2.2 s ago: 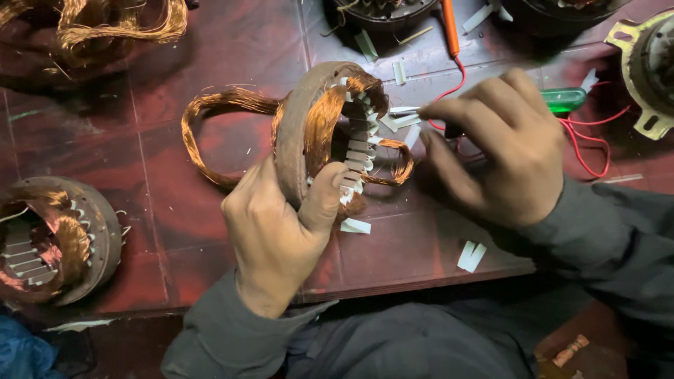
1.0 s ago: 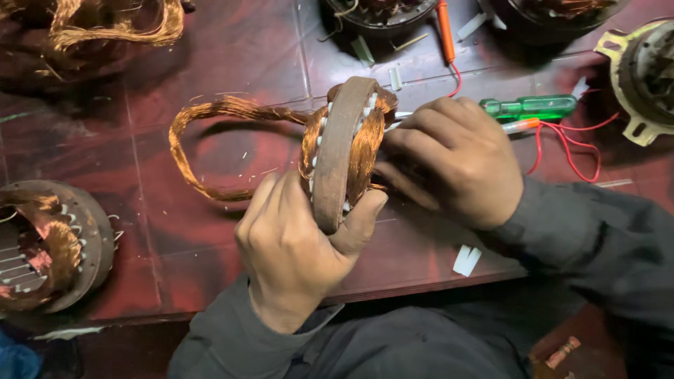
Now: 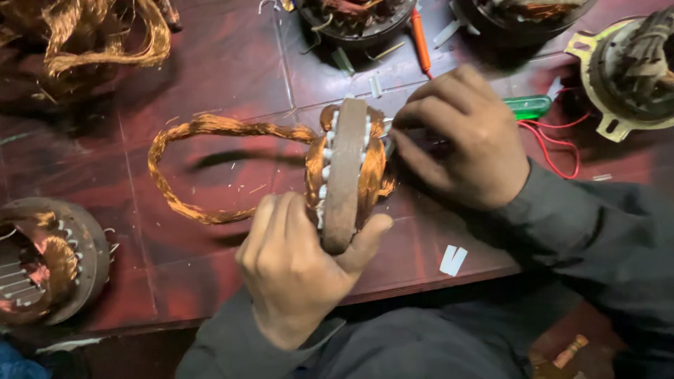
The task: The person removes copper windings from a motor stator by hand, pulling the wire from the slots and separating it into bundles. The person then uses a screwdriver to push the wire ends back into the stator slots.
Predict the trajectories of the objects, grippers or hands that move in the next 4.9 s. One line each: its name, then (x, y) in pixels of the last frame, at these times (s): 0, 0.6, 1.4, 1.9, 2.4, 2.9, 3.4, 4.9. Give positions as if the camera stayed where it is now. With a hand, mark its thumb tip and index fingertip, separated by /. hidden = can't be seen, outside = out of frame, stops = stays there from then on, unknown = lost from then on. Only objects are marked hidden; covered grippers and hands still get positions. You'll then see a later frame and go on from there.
loop of copper wire: (219, 163) (189, 138) (218, 142) (223, 144) (224, 143) (222, 144) (221, 141) (229, 129)
left hand: (391, 211)/(314, 218) (294, 160)/(305, 130) (299, 201)/(312, 165) (294, 199)/(313, 163) (304, 196)/(324, 161) (302, 207)/(312, 172) (285, 213)/(310, 175) (290, 173)/(300, 156)
right hand: (398, 132)/(403, 116) (379, 175)/(378, 143) (437, 127)/(422, 109) (445, 163)/(429, 141) (424, 191)/(426, 163) (428, 186)/(423, 168) (448, 176)/(448, 158) (447, 203)/(433, 186)

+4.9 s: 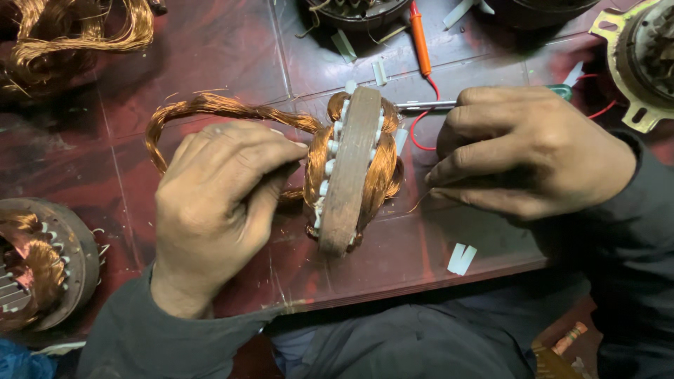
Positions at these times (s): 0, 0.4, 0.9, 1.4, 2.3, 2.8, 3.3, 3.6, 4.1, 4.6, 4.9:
motor stator with copper windings: (352, 168) (351, 167) (353, 167) (355, 169) (388, 150) (379, 171) (343, 206) (333, 210) (331, 177) (340, 180) (353, 160)
loop of copper wire: (216, 118) (215, 117) (217, 117) (221, 121) (235, 150) (248, 158) (167, 149) (180, 147) (186, 153) (198, 152) (224, 130)
left hand: (285, 167)/(295, 148) (287, 162)/(298, 142) (287, 162)/(297, 139) (299, 207)/(308, 172) (217, 141)/(169, 90) (219, 147)/(169, 70) (310, 150)/(325, 125) (301, 151)/(308, 143) (306, 164)/(322, 129) (322, 163)/(338, 118) (325, 159)/(337, 116)
right hand: (453, 198)/(439, 180) (490, 189)/(438, 185) (500, 168)/(458, 153) (502, 174)/(452, 163) (463, 154)/(444, 132) (423, 152)/(414, 125) (407, 169)/(400, 148) (414, 165)/(401, 145) (387, 170)/(389, 141) (387, 180)/(391, 151) (391, 181)/(401, 156)

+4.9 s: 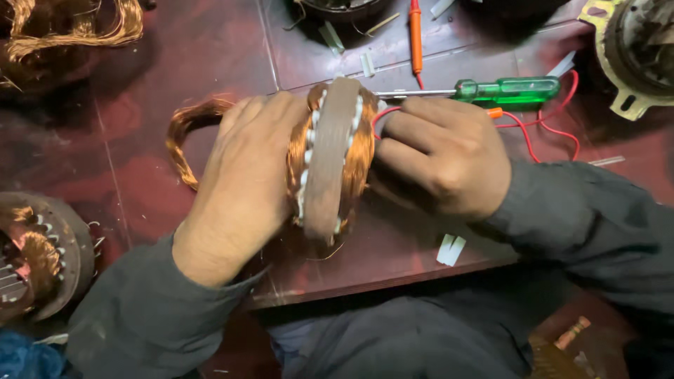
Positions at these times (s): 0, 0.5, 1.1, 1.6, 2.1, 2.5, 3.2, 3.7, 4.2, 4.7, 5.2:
motor stator with copper windings: (332, 158) (325, 167) (338, 166) (335, 169) (345, 153) (327, 144) (329, 155) (336, 156) (358, 157) (329, 162) (380, 174)
loop of copper wire: (195, 132) (183, 144) (179, 145) (169, 154) (157, 158) (274, 222) (205, 149) (202, 142) (217, 141) (200, 147) (220, 152)
left hand: (304, 158)/(313, 113) (299, 156)/(315, 106) (289, 164)/(306, 109) (286, 164)/(307, 115) (298, 155)/(299, 128) (278, 178)/(264, 107) (302, 232)/(301, 189) (296, 219)/(295, 189) (299, 223)/(302, 191) (304, 227)/(303, 190) (328, 242)/(331, 206)
right hand: (372, 178)/(381, 152) (366, 176)/(376, 153) (371, 181)/(369, 154) (369, 175)/(367, 147) (394, 204)/(378, 177) (380, 200)/(368, 166) (366, 194)/(368, 173) (393, 196)/(385, 174) (376, 190)/(380, 174) (367, 186)/(364, 164) (402, 187)/(385, 164)

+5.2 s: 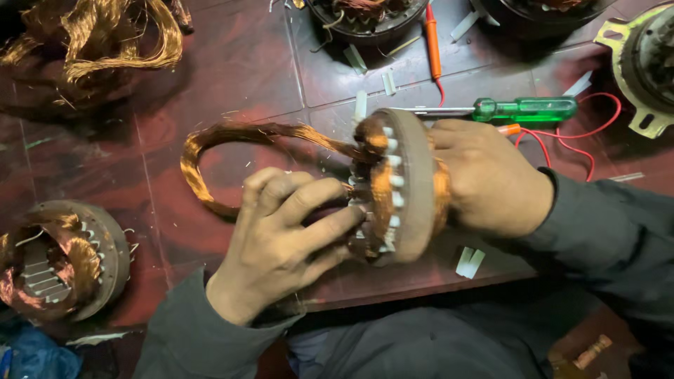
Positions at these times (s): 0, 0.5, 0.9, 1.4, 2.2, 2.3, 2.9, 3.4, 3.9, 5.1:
motor stator with copper windings: (398, 185) (407, 189) (411, 180) (403, 154) outside outside hidden hidden hidden hidden
loop of copper wire: (253, 160) (243, 163) (238, 174) (206, 178) (170, 145) (148, 163) (152, 201) (138, 256) (139, 254) (351, 14)
left hand: (346, 248)/(352, 213) (346, 247)/(357, 217) (354, 251)/(354, 216) (272, 208)/(236, 198) (86, 134)/(50, 119) (83, 128)/(54, 111) (4, 153)/(15, 129) (10, 208)/(39, 186) outside/(28, 173) (130, 109)/(95, 67)
right hand: (418, 199)/(403, 176) (388, 222)/(350, 182) (419, 240)/(362, 199) (426, 228)/(380, 158) outside outside outside/(610, 166) (560, 293)/(579, 186) (429, 328)/(435, 232) outside/(482, 35)

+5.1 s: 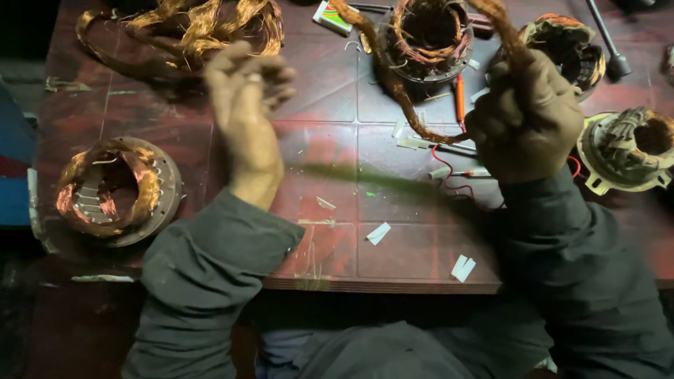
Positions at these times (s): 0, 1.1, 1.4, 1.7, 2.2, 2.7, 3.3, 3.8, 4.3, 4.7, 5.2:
loop of copper wire: (432, 58) (392, 57) (393, 58) (421, 50) (403, 34) (392, 28) (481, 82) (490, 92) (396, 49) (321, 12) (408, 32)
left hand: (252, 79)/(243, 45) (368, 106)/(402, 103) (351, 101)/(383, 112) (363, 116)/(390, 112) (329, 117)/(353, 135) (315, 109)/(340, 127) (345, 120)/(364, 148) (345, 118)/(366, 148) (289, 99)/(317, 123) (246, 80)/(282, 109) (298, 113)/(327, 130)
right hand: (550, 60)/(507, 86) (469, 120)/(435, 113) (464, 126)/(428, 116) (473, 116)/(450, 109) (470, 112)/(435, 98) (441, 118)/(434, 118) (509, 110)/(462, 108) (490, 117)/(447, 119) (518, 58)/(481, 83) (473, 70)/(476, 91) (389, 176)/(371, 150)

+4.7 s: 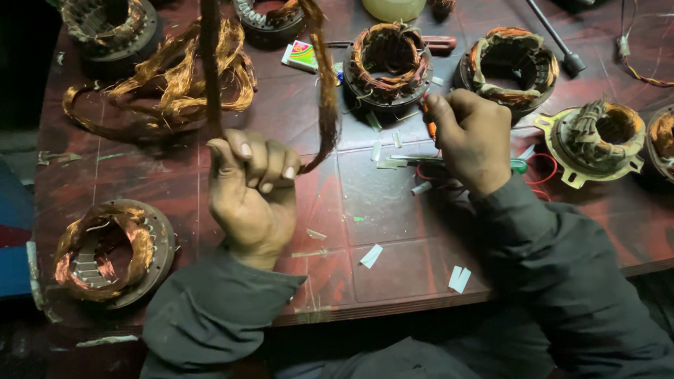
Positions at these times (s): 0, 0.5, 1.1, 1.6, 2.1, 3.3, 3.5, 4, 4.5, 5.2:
loop of copper wire: (269, 74) (348, 80) (364, 98) (388, 102) (414, 90) (409, 101) (400, 116) (371, 161) (410, 144) (441, 110)
left hand: (209, 144)/(247, 163) (259, 166)/(291, 176) (275, 156)/(305, 175) (346, 188)/(352, 129) (332, 172)/(345, 169) (305, 161)/(355, 149) (287, 155)/(345, 148) (347, 190)/(343, 160) (317, 161)/(313, 156) (212, 161)/(188, 162)
right hand: (426, 96)/(435, 112) (356, 210)/(332, 190) (370, 193)/(357, 171) (379, 192)/(374, 166) (388, 177)/(393, 157) (384, 187)/(386, 174) (386, 205)/(380, 191) (373, 247)/(362, 232) (373, 220)/(370, 210) (392, 185)/(391, 176)

